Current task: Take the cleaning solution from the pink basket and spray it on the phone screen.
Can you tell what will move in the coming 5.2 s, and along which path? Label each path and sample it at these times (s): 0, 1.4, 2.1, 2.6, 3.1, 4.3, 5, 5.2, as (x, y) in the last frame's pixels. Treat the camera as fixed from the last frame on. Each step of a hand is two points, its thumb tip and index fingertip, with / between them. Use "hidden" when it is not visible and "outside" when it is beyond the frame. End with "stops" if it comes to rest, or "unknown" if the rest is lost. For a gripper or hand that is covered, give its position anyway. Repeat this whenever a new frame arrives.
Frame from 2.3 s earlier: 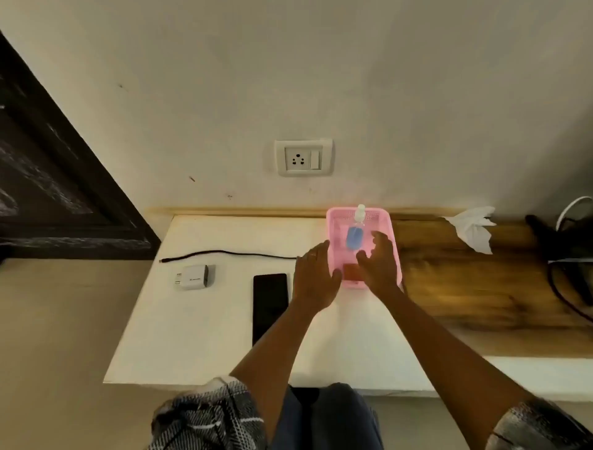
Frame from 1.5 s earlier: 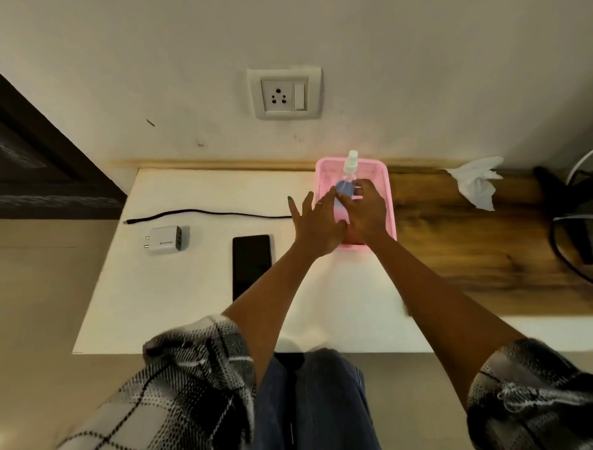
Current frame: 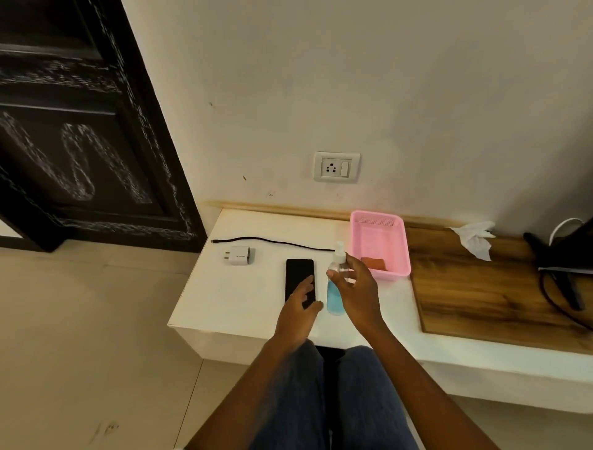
spray bottle of blue cleaner: (336, 282) (325, 302) (338, 305) (365, 299) (362, 313) (342, 358) (362, 309) (360, 288)
black smartphone: (299, 282) (302, 288) (303, 288) (315, 294) (319, 296) (312, 291) (314, 297) (311, 298)
left hand: (320, 298)/(311, 276) (284, 274)/(282, 277) (275, 279)/(307, 283) (292, 285)/(324, 284) (294, 292)/(320, 293) (291, 287)/(322, 292) (290, 292)/(315, 295) (287, 292)/(311, 295)
right hand: (331, 268)/(343, 256) (320, 273)/(326, 275) (327, 271)/(327, 275) (354, 269)/(362, 254) (341, 269)/(347, 232) (306, 314)/(306, 290) (349, 260)/(350, 239) (364, 253)/(373, 228)

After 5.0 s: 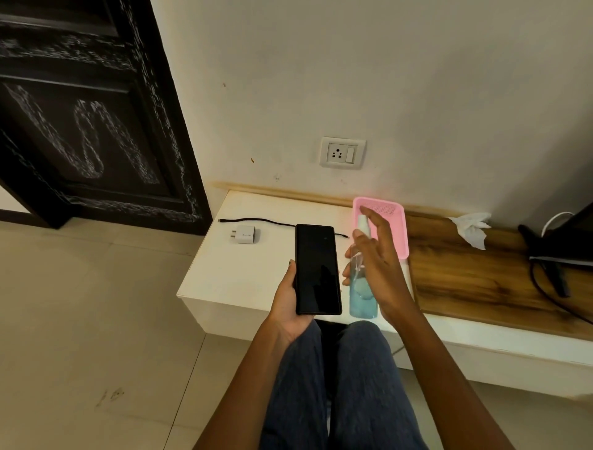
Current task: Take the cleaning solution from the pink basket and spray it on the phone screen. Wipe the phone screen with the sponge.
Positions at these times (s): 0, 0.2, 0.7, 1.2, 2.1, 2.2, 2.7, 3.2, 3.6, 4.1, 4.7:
spray bottle of blue cleaner: (363, 275) (362, 258) (350, 258) (337, 269) (340, 268) (340, 268) (340, 268) (340, 268) (340, 268) hidden hidden
black smartphone: (318, 269) (315, 270) (308, 269) (306, 267) (310, 267) (310, 266) (306, 262) (308, 261) (314, 266) (325, 304) (345, 317)
thin orange-brown sponge: (372, 246) (372, 246) (372, 246) (372, 246) (372, 246) (372, 246) (371, 249) (368, 246) (367, 225) (386, 265) (369, 285)
left hand: (296, 263)/(319, 268) (293, 263)/(315, 268) (288, 262)/(311, 267) (285, 260)/(306, 265) (295, 258)/(316, 264) (296, 257)/(316, 262) (291, 254)/(310, 258) (294, 253)/(313, 257) (297, 257)/(325, 260) (302, 293)/(337, 296) (324, 303)/(359, 306)
right hand: (354, 230)/(355, 211) (368, 225)/(377, 204) (348, 245)/(356, 238) (333, 259)/(341, 253) (374, 226)/(377, 227) (378, 230)/(380, 227) (366, 243)/(376, 238) (361, 238)/(376, 245) (365, 220)/(373, 212) (380, 258)/(388, 246) (367, 307)/(370, 281)

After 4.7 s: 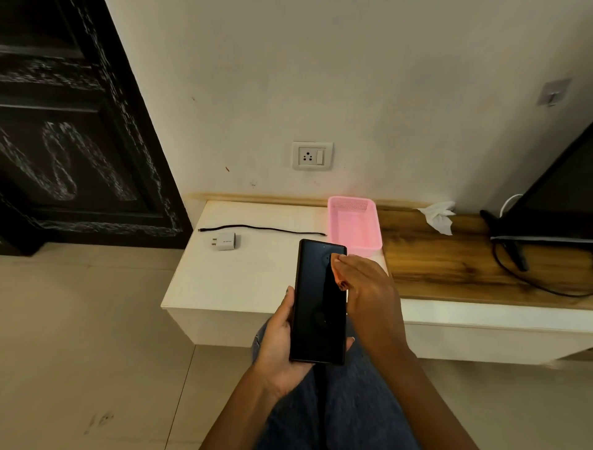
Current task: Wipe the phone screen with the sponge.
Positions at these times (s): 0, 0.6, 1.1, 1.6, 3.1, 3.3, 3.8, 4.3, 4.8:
thin orange-brown sponge: (339, 271) (335, 267) (334, 258) (343, 260) (313, 264) (307, 298) (305, 266) (313, 258) (323, 270)
right hand: (339, 291)/(340, 267) (341, 287)/(334, 260) (335, 277)/(334, 251) (350, 279)/(342, 254) (317, 278)/(310, 255) (298, 319)/(303, 293) (317, 273)/(311, 251) (315, 274)/(310, 250) (331, 279)/(322, 261)

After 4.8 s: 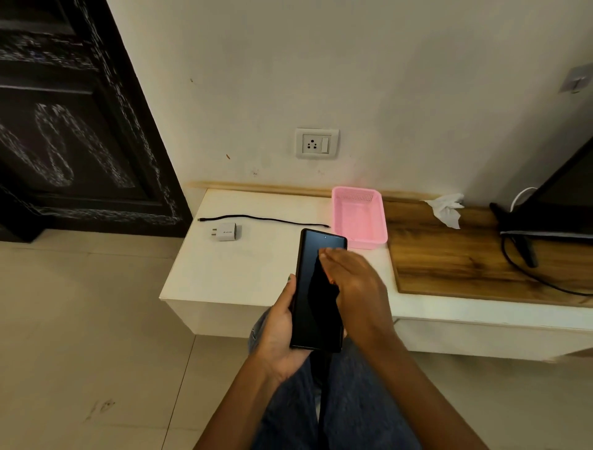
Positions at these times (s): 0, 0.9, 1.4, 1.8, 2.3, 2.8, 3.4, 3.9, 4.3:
black smartphone: (320, 290) (306, 292) (309, 286) (330, 226) (325, 283) (310, 292) (307, 290) (312, 289) (304, 290)
thin orange-brown sponge: (327, 267) (325, 284) (330, 257) (353, 192) (346, 254) (330, 291) (326, 300) (328, 319) (310, 352)
left hand: (300, 278)/(330, 282) (285, 282)/(318, 282) (289, 272)/(324, 275) (308, 214)/(339, 212) (299, 273)/(336, 267) (282, 287)/(320, 280) (281, 287)/(316, 282) (285, 287)/(319, 283) (277, 289)/(315, 284)
right hand: (336, 277)/(326, 258) (326, 290)/(320, 266) (335, 270)/(328, 248) (357, 200)/(361, 186) (355, 267)/(341, 242) (335, 300)/(326, 276) (335, 309)/(325, 288) (340, 325)/(326, 302) (323, 362)/(308, 336)

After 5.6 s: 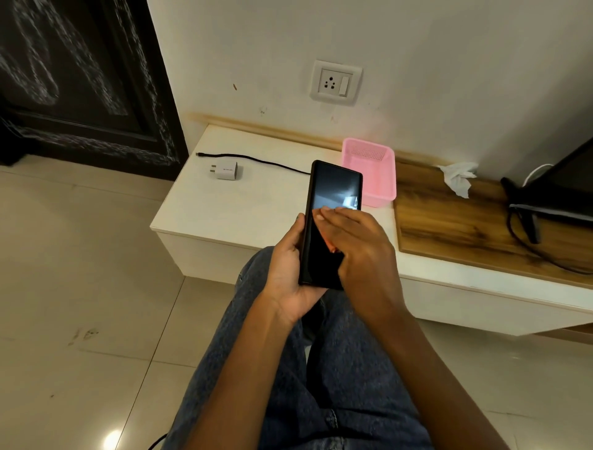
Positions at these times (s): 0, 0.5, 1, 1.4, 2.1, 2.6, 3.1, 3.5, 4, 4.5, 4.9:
black smartphone: (330, 225) (326, 225) (329, 224) (326, 229) (310, 222) (311, 220) (320, 224) (307, 222) (314, 225) stops
thin orange-brown sponge: (325, 236) (319, 228) (323, 240) (320, 219) (330, 283) (316, 266) (314, 266) (338, 266) (330, 252) (340, 244) (334, 272)
left hand: (307, 217)/(338, 223) (303, 216)/(333, 219) (308, 216)/(336, 224) (306, 220)/(334, 221) (286, 215)/(324, 214) (282, 212)/(329, 212) (288, 215)/(337, 221) (278, 215)/(319, 213) (285, 216)/(324, 219) (289, 217)/(331, 221) (286, 219)/(331, 223)
right hand: (346, 249)/(322, 221) (287, 264)/(296, 258) (328, 243)/(312, 219) (312, 231)/(299, 208) (337, 282)/(321, 270) (316, 280)/(301, 270) (306, 277)/(296, 269) (346, 275)/(327, 262) (356, 277)/(333, 232) (363, 262)/(342, 223) (361, 287)/(335, 249)

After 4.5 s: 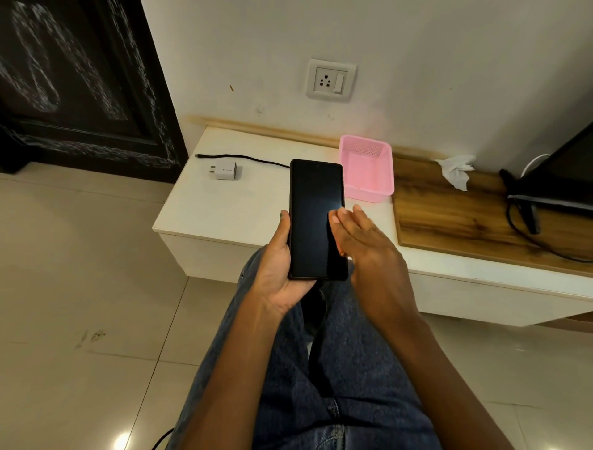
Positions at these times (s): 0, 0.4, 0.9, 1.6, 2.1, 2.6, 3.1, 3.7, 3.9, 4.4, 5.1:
black smartphone: (318, 220) (314, 219) (313, 219) (332, 225) (328, 223) (334, 225) (333, 227) (333, 230) (327, 230) (302, 223) (303, 227)
thin orange-brown sponge: (337, 238) (331, 264) (331, 248) (351, 198) (313, 197) (347, 196) (327, 193) (319, 196) (312, 214) (302, 279) (301, 255)
left hand: (287, 213)/(328, 215) (284, 215)/(328, 218) (284, 212)/(324, 216) (307, 215)/(339, 217) (303, 218)/(335, 217) (306, 218)/(339, 219) (308, 219)/(339, 220) (311, 220)/(339, 223) (306, 218)/(335, 221) (273, 218)/(312, 226) (284, 221)/(317, 220)
right hand: (360, 254)/(339, 217) (357, 278)/(333, 243) (354, 261)/(334, 229) (369, 218)/(351, 173) (328, 208)/(311, 167) (362, 220)/(347, 180) (341, 205)/(325, 171) (331, 207)/(317, 173) (326, 223)/(307, 193) (315, 291)/(294, 263) (318, 264)/(299, 237)

